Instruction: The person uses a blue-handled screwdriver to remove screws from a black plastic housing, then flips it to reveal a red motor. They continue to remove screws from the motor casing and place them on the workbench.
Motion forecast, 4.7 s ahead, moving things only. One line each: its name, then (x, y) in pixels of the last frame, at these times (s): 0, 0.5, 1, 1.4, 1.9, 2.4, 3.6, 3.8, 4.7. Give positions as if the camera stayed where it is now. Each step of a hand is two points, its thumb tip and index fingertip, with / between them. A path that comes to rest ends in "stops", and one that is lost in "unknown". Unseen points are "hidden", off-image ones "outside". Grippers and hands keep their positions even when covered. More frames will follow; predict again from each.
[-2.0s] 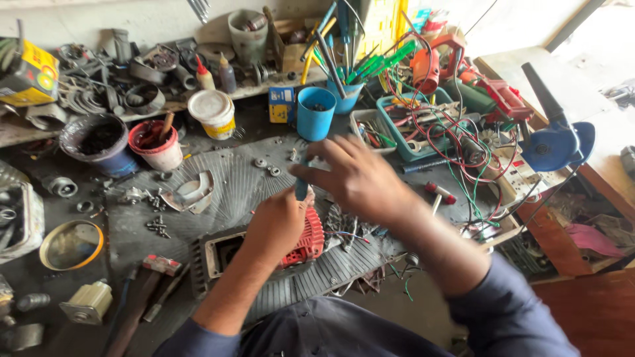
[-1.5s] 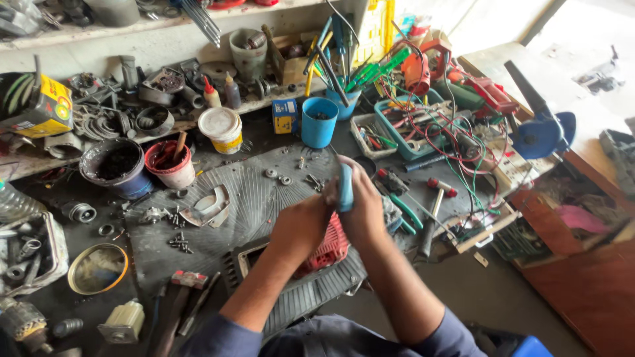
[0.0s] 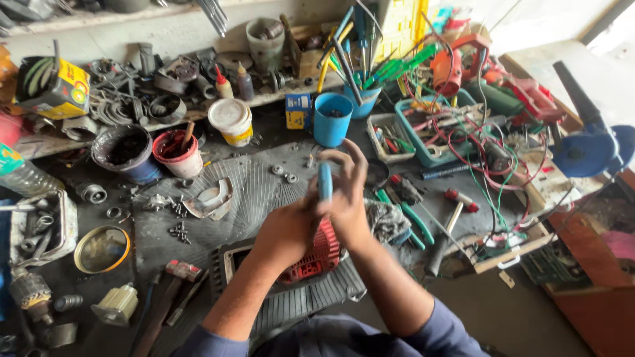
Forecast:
left hand: (316, 218)/(323, 205) (315, 221)/(320, 210) (317, 219)/(318, 213) (316, 219)/(317, 212) (317, 218)/(320, 211) (320, 219)/(321, 212) (315, 206)/(314, 192) (319, 216)/(315, 203) (320, 215)/(318, 206)
right hand: (344, 175)/(341, 141) (306, 206)/(360, 156) (327, 187)/(343, 154) (328, 208)/(349, 153) (333, 206)/(348, 161) (312, 217)/(361, 168) (315, 208)/(319, 194) (313, 208)/(317, 194) (313, 204)/(309, 183)

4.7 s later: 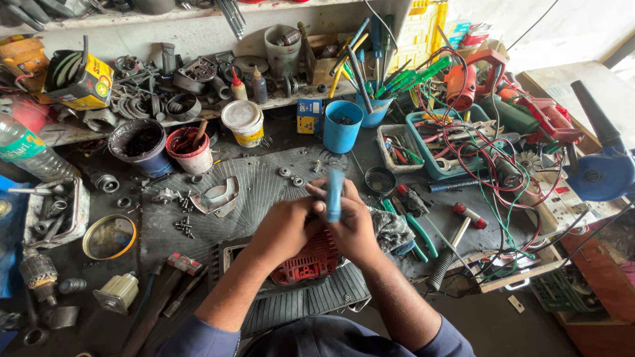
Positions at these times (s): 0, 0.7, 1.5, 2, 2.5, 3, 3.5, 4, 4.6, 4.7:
blue T-handle screwdriver: (334, 195) (311, 187) (334, 186) (342, 182) (308, 188) (315, 184) (319, 193) (312, 195) (244, 191) (231, 195)
left hand: (322, 218)/(320, 209) (324, 212)/(318, 211) (327, 207)/(331, 198) (323, 203)/(328, 194) (317, 206)/(317, 202) (323, 202)/(322, 199) (327, 211)/(322, 197) (327, 212)/(324, 201) (286, 201)/(282, 198) (274, 203)/(270, 200)
right hand: (314, 206)/(312, 185) (331, 226)/(322, 218) (331, 225)/(321, 218) (322, 224)/(319, 219) (321, 221)/(311, 209) (321, 223)/(313, 207) (325, 228)/(319, 217) (326, 231)/(319, 222) stops

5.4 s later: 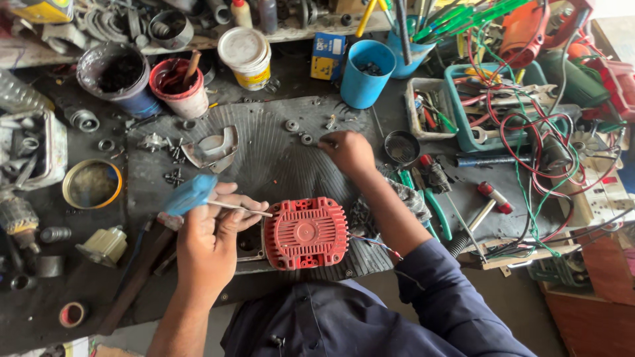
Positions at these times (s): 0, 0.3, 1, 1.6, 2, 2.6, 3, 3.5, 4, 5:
blue T-handle screwdriver: (192, 194) (205, 192) (269, 179) (275, 193) (273, 196) (282, 175) (290, 193) (312, 192) (290, 192) (294, 186)
left hand: (239, 208)/(233, 190) (245, 203)/(244, 198) (271, 194)/(274, 181) (282, 267)/(255, 199) (273, 274)/(262, 204) (277, 273)/(263, 208) (275, 275)/(263, 212) (276, 275)/(262, 212) (276, 277)/(262, 206) (246, 219)/(249, 192)
right hand: (319, 141)/(322, 134) (340, 125)/(341, 118) (270, 192)/(265, 149) (255, 192)/(260, 189) (251, 195)/(269, 198) (293, 201)/(326, 158) (301, 145)/(261, 164) (324, 169)/(316, 145) (265, 221)/(287, 192) (283, 198)/(287, 192)

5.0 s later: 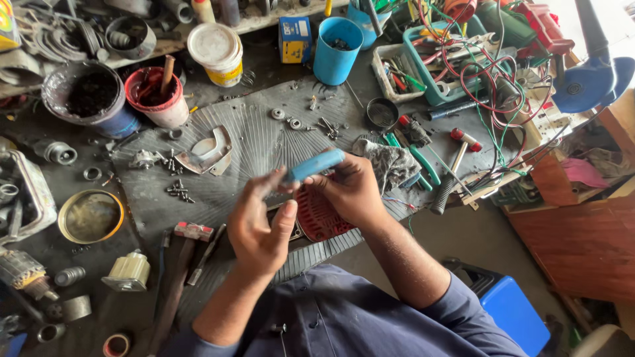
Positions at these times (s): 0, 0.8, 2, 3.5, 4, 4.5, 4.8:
left hand: (290, 202)/(285, 177) (332, 236)/(282, 187) (323, 222)/(302, 187) (314, 211)/(307, 180) (302, 205)/(303, 174) (306, 197)/(307, 179) (304, 195)/(304, 180)
right hand: (306, 178)/(308, 172) (304, 183)/(298, 179) (307, 175)/(310, 174) (313, 192)/(330, 158) (326, 192)/(349, 147) (297, 194)/(358, 150) (328, 168)/(332, 137)

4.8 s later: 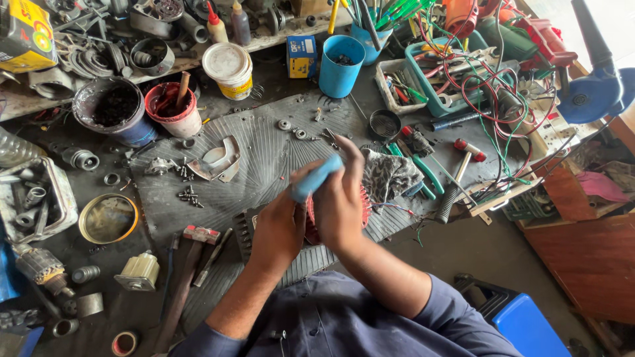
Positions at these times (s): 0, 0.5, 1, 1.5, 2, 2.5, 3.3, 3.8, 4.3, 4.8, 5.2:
blue T-handle screwdriver: (316, 178) (307, 171) (317, 173) (320, 170) (315, 170) (320, 169) (314, 176) (307, 174) (306, 166) (311, 172) (309, 174)
left hand: (305, 199)/(305, 184) (301, 195)/(300, 184) (306, 199)/(305, 182) (309, 200)/(306, 190) (307, 203)/(310, 188) (305, 200)/(304, 182) (305, 196)/(297, 175) (306, 194)/(301, 183) (303, 191)/(301, 179) (304, 185)/(313, 173) (309, 184)/(307, 174)
right hand: (325, 172)/(330, 143) (318, 177)/(346, 144) (298, 192)/(355, 158) (309, 181)/(349, 144) (290, 195)/(356, 157) (316, 169)/(344, 130) (319, 160)/(334, 125) (320, 164)/(332, 128) (303, 187)/(344, 149) (320, 159)/(327, 140) (333, 190)/(329, 157)

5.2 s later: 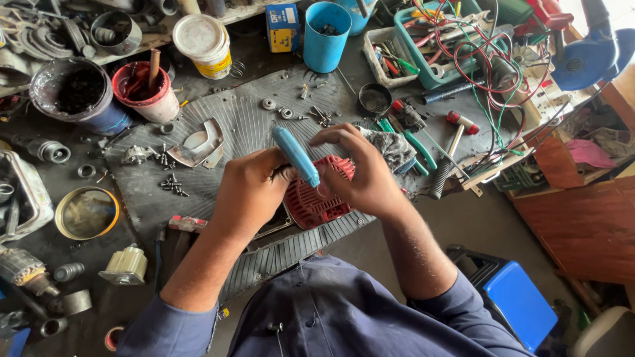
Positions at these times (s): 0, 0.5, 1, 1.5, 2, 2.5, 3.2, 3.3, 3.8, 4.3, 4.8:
blue T-handle screwdriver: (296, 157) (289, 162) (298, 166) (296, 167) (296, 165) (282, 165) (295, 164) (299, 166) (294, 176) (295, 145) (289, 138)
left hand: (296, 167)/(294, 157) (283, 179)/(292, 164) (285, 179)/(289, 167) (288, 180)/(294, 152) (290, 180)/(290, 166) (288, 175)/(291, 166) (284, 178)/(275, 115) (299, 182)/(294, 138) (290, 184)/(288, 153) (294, 178)/(291, 163) (288, 165)/(282, 157)
right hand: (322, 173)/(316, 137) (310, 134)/(307, 101) (326, 129)/(304, 113) (319, 153)/(308, 124) (319, 141)/(314, 117) (310, 171)/(318, 129) (307, 162)/(301, 146) (314, 179)/(303, 156) (309, 173)/(305, 159) (304, 151)/(314, 128) (287, 154)/(292, 128)

